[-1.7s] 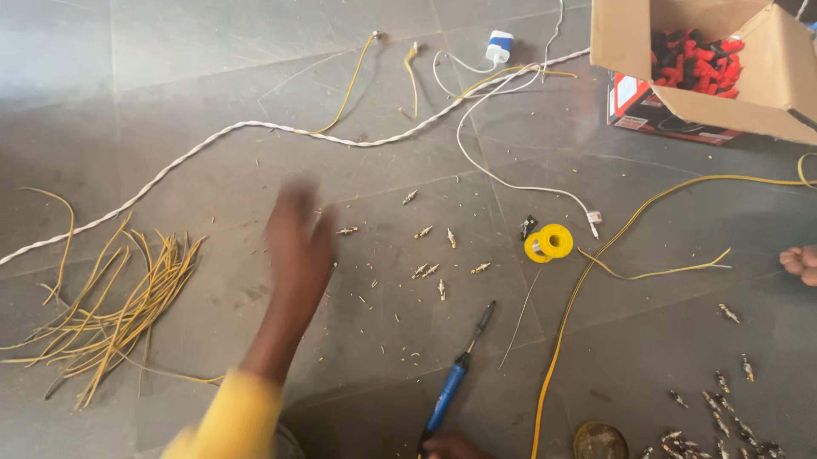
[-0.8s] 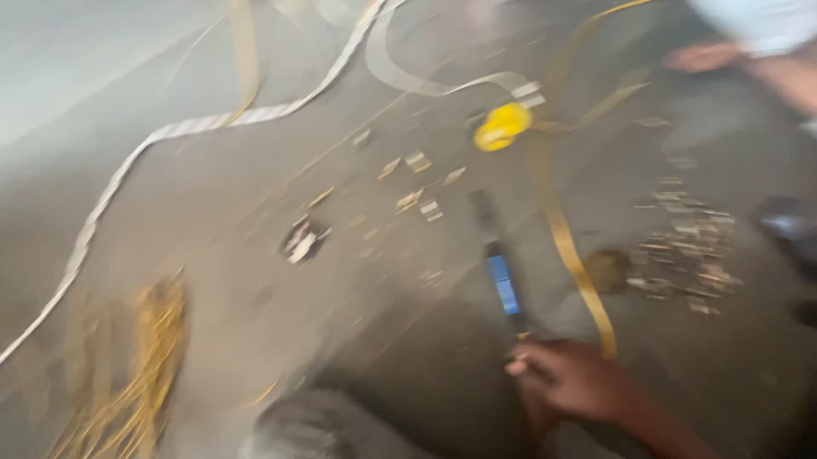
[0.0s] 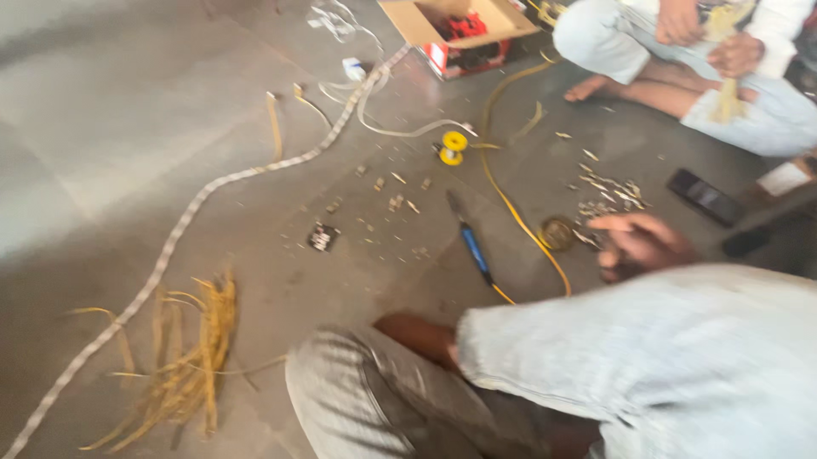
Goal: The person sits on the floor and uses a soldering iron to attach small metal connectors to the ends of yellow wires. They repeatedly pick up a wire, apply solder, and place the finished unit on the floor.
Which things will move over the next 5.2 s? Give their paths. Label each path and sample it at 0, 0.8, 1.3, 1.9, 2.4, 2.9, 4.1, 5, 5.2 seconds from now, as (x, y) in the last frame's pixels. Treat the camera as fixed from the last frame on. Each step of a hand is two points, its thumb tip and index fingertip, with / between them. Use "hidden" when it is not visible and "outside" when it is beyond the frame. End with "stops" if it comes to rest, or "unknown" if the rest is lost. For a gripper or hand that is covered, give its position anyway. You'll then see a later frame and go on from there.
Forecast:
blue soldering iron: (471, 242) (471, 242) (471, 242) (471, 242) (471, 242) (471, 242) (471, 242) (471, 242) (465, 213)
short yellow wire: hidden hidden hidden hidden hidden hidden (248, 243) (228, 217) (238, 208)
small metal connector: (412, 207) (412, 207) (412, 207) (417, 189) (418, 199) (416, 180) stops
left hand: (354, 327)/(355, 324) (432, 246)/(428, 245) (443, 126)/(410, 121) (357, 143)/(340, 145) (257, 180)/(253, 192) (201, 259)/(188, 254) (215, 231)/(198, 225) (236, 239)/(229, 243) (227, 209)/(217, 211)

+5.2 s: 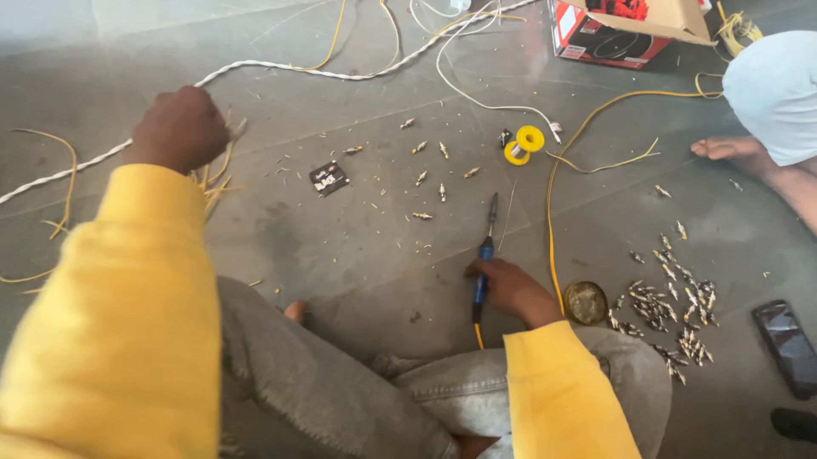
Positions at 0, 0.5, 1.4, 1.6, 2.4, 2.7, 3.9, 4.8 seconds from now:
blue soldering iron: (485, 259) (554, 227) (575, 223) (570, 219) (569, 212) (572, 215) (570, 218) (496, 174)
short yellow wire: (234, 134) (214, 88) (402, 207) (404, 208) (404, 205) (405, 209) (404, 220) (402, 198)
left hand: (219, 129)/(208, 126) (211, 98)/(212, 86) (386, 203)/(387, 200) (391, 209)/(388, 203) (387, 206)/(387, 201) (388, 210)/(387, 205) (401, 223)/(396, 215) (394, 205)/(395, 206)
right hand: (489, 284)/(472, 271) (579, 226)/(578, 219) (619, 226)/(613, 227) (611, 217)/(609, 218) (601, 212)/(601, 212) (604, 215)/(607, 213) (610, 212)/(608, 215) (565, 169)/(549, 176)

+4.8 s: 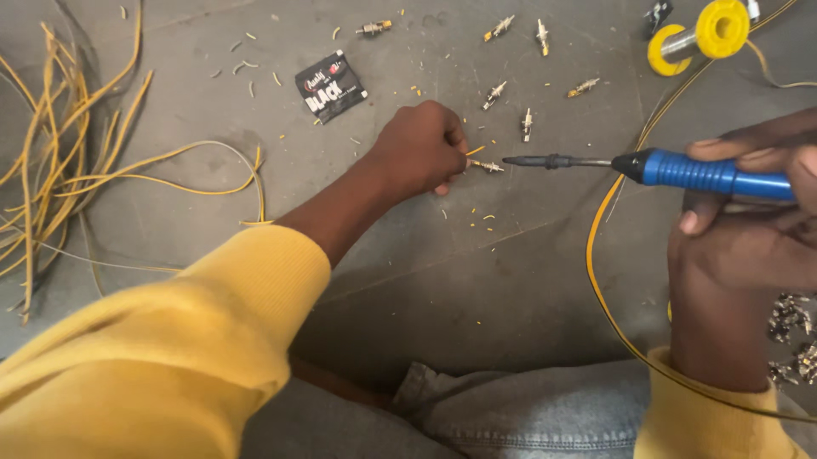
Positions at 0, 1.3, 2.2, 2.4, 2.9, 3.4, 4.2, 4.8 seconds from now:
blue soldering iron: (683, 171) (652, 173) (648, 178) (638, 180) (627, 179) (609, 183) (548, 265) (556, 250)
short yellow wire: (470, 153) (469, 149) (281, 214) (279, 213) (278, 212) (288, 212) (296, 212) (310, 215)
left hand: (455, 162)/(455, 163) (455, 161)/(454, 162) (451, 172)/(451, 172) (451, 172)/(452, 170) (452, 174)/(453, 172) (449, 170)/(452, 170) (448, 170)/(451, 163) (446, 176)/(443, 153)
right hand: (799, 168)/(752, 169) (763, 155)/(715, 163) (745, 150)/(720, 153) (705, 155)/(694, 154) (699, 154)/(679, 156) (651, 158)/(637, 164) (519, 261)/(540, 265) (544, 248)/(561, 246)

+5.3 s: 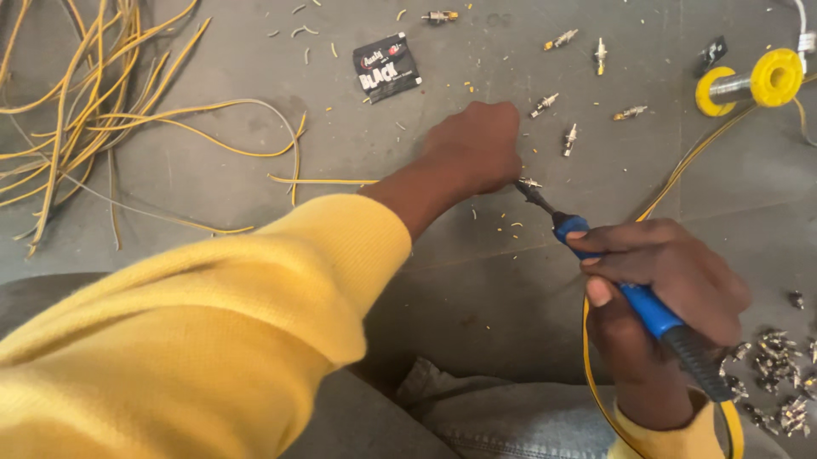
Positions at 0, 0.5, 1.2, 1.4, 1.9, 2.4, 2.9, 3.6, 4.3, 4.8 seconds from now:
blue soldering iron: (606, 264) (613, 257) (618, 257) (643, 254) (816, 259) (772, 244) (771, 240) (776, 237) (766, 240) (767, 245)
short yellow wire: (355, 182) (360, 183) (365, 185) (366, 183) (346, 181) (336, 182) (335, 182) (338, 182) (342, 181) (359, 178)
right hand: (586, 265)/(600, 267) (603, 258)/(610, 259) (611, 257)/(619, 257) (662, 261)/(658, 260) outside outside/(811, 236) outside/(803, 229) outside outside (767, 265)/outside

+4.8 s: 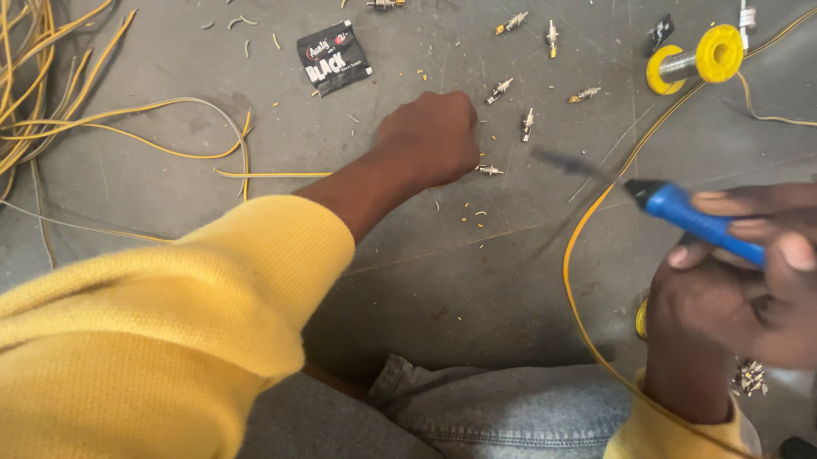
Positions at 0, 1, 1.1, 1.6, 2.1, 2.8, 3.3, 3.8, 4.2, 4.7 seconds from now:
blue soldering iron: (696, 219) (559, 147) (560, 146) (560, 137) (550, 137) (547, 134) (544, 132) (763, 133) (638, 185) (608, 186)
short yellow wire: (313, 175) (327, 176) (329, 174) (302, 155) (347, 136) (347, 140) (345, 142) stops
small metal connector: (489, 170) (482, 172) (483, 172) (479, 165) (474, 168) (475, 167) (473, 167) (470, 174) stops
left hand: (455, 151)/(457, 140) (466, 156)/(461, 135) (464, 154)/(463, 139) (462, 175)/(457, 165) (452, 167)/(444, 159) (457, 159)/(440, 146) (454, 163)/(436, 148) (446, 171)/(430, 143) (449, 174)/(436, 142) (447, 167)/(438, 137)
right hand: (698, 239)/(770, 218) (490, 187)/(492, 168) (493, 186)/(493, 168) (502, 191)/(492, 166) (485, 184)/(491, 169) (481, 178)/(487, 168) (478, 177)/(486, 164) (707, 196)/(722, 194) (711, 164)/(691, 175) (649, 156)/(640, 185)

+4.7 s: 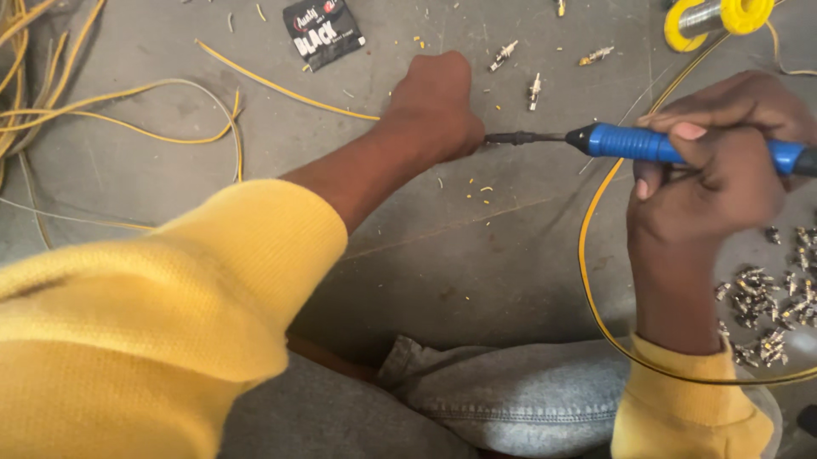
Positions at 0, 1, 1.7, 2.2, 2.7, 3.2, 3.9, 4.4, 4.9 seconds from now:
blue soldering iron: (638, 144) (633, 153) (626, 155) (627, 151) (637, 151) (670, 150) (483, 215) (464, 230) (473, 232)
short yellow wire: (350, 113) (353, 117) (352, 117) (351, 115) (350, 113) (350, 109) (353, 102) stops
small metal connector: (489, 140) (490, 143) (489, 146) (489, 143) (490, 141) (491, 137) (493, 131) (501, 131) (506, 132)
left hand: (459, 130)/(450, 98) (460, 132)/(449, 103) (459, 133)/(448, 105) (460, 133)/(448, 105) (466, 136)/(449, 102) (465, 131)/(448, 96) (467, 127)/(452, 95) (470, 130)/(453, 104) (469, 136)/(461, 133)
right hand: (689, 107)/(676, 141) (687, 122)/(666, 147) (682, 124)/(662, 148) (680, 119)/(667, 140) (695, 112)/(680, 133) (717, 121)/(698, 148) (429, 277)/(430, 250) (404, 336)/(391, 280) (390, 353)/(369, 309)

